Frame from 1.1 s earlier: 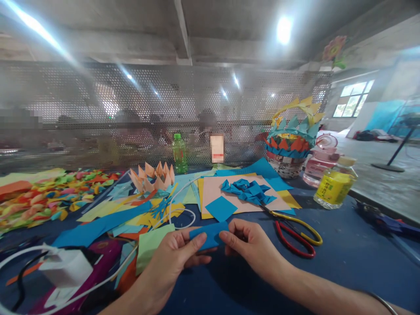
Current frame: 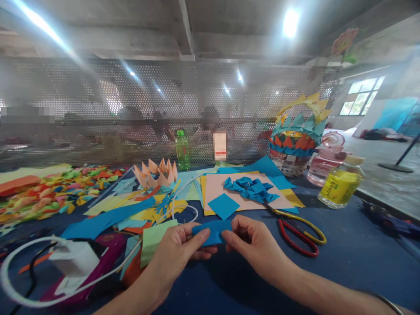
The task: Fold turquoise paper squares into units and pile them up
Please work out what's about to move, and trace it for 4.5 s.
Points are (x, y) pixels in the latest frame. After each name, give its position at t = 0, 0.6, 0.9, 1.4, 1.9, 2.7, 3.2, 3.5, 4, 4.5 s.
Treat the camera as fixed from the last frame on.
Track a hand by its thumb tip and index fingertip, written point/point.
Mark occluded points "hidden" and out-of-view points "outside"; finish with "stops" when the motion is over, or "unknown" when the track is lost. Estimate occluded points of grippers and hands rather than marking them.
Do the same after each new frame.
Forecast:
left hand: (216, 230)/(215, 234) (220, 239)/(213, 240) (219, 242)/(214, 240) (221, 246)/(217, 248) (220, 250)/(216, 245) (218, 252)/(213, 247) (217, 248)/(211, 246) (213, 239)/(208, 226) (215, 236)/(208, 226) (205, 219)/(201, 219)
right hand: (221, 233)/(233, 242) (221, 234)/(235, 244) (217, 248)/(222, 250) (220, 251)/(229, 258) (219, 250)/(232, 256) (222, 243)/(233, 251) (225, 237)/(237, 245) (228, 229)/(237, 238) (234, 208)/(237, 228) (222, 242)/(232, 248)

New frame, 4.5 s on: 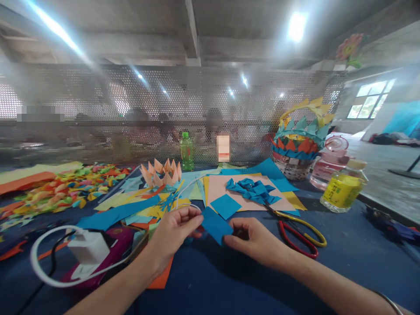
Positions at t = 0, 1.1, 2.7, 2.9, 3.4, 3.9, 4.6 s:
turquoise folding paper: (215, 226) (212, 244) (201, 245) (196, 238) (193, 234) (193, 236) (193, 238)
scissors with red and yellow handles: (292, 228) (292, 228) hidden (241, 225) (237, 241) stops
left hand: (208, 216)/(203, 217) (218, 233)/(204, 241) (214, 227)/(209, 233) (208, 220)/(204, 226) (203, 214)/(203, 218) (204, 215)/(203, 221) (206, 217)/(203, 223)
right hand: (223, 239)/(232, 245) (221, 228)/(226, 235) unknown

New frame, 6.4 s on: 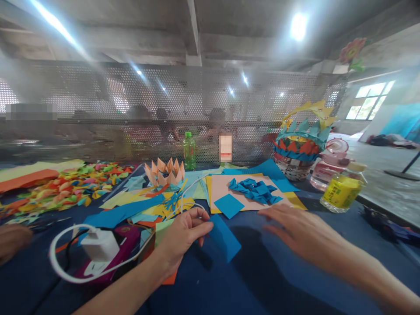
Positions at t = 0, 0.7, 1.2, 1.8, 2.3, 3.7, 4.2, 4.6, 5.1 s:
scissors with red and yellow handles: (288, 235) (311, 231) stops
left hand: (217, 224)/(208, 221) (224, 226)/(221, 231) (225, 228)/(221, 232) (219, 248)/(226, 216) (215, 242)/(228, 230) (221, 257)/(234, 261) (221, 257)/(233, 261) (222, 256)/(237, 255) (230, 262)/(236, 261)
right hand: (271, 226)/(262, 218) (236, 239)/(238, 242) (236, 240)/(237, 240) (239, 244)/(226, 247) (239, 243)/(234, 254) (239, 246)/(243, 248) (238, 246)/(243, 248) (237, 245)/(243, 249) (239, 247)/(241, 244)

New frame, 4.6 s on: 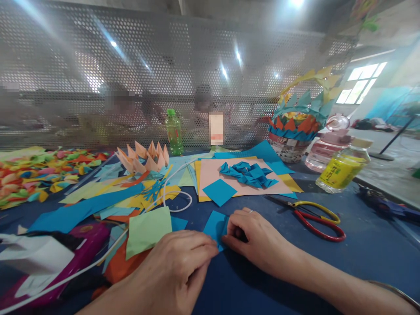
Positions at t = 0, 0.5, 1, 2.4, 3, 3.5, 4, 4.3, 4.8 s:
turquoise folding paper: (216, 228) (216, 227) (221, 230) (218, 235) (223, 235) stops
left hand: (207, 257)/(226, 253) (217, 263)/(225, 258) (224, 260)/(225, 260) (210, 245)/(215, 259) (214, 244)/(216, 250) (213, 243)/(217, 249) (215, 245)/(220, 250) (212, 242)/(215, 239) (201, 240)/(215, 247)
right hand: (227, 237)/(234, 242) (229, 239)/(232, 236) (241, 236)/(235, 227) (241, 248)/(223, 263) (251, 261)/(231, 277) (252, 260)/(231, 279) (250, 265)/(227, 281) stops

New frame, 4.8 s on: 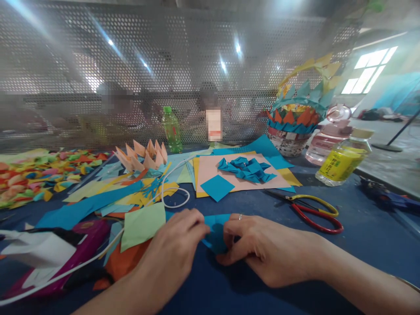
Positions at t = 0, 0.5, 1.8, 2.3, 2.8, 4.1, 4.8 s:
left hand: (197, 235)/(211, 241) (199, 263)/(219, 255) (203, 273)/(220, 263) (193, 270)/(221, 258) (198, 268)/(221, 261) unknown
right hand: (245, 257)/(220, 273) (230, 241)/(221, 245) (222, 232)/(224, 237) (222, 233)/(224, 236) (228, 233)/(227, 225) (242, 218)/(223, 225) (236, 229)/(221, 237)

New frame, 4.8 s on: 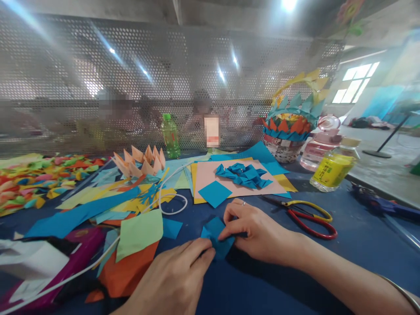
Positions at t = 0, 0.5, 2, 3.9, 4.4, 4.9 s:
turquoise folding paper: (217, 237) (217, 251) (212, 248) (212, 244) (211, 243) (217, 247)
left hand: (196, 269)/(220, 253) (192, 270)/(214, 265) (191, 266)/(210, 280) unknown
right hand: (234, 235)/(219, 244) (234, 274)/(224, 261) (225, 253)/(232, 255) (223, 258)/(232, 255) (221, 263)/(225, 250) (236, 249)/(228, 234)

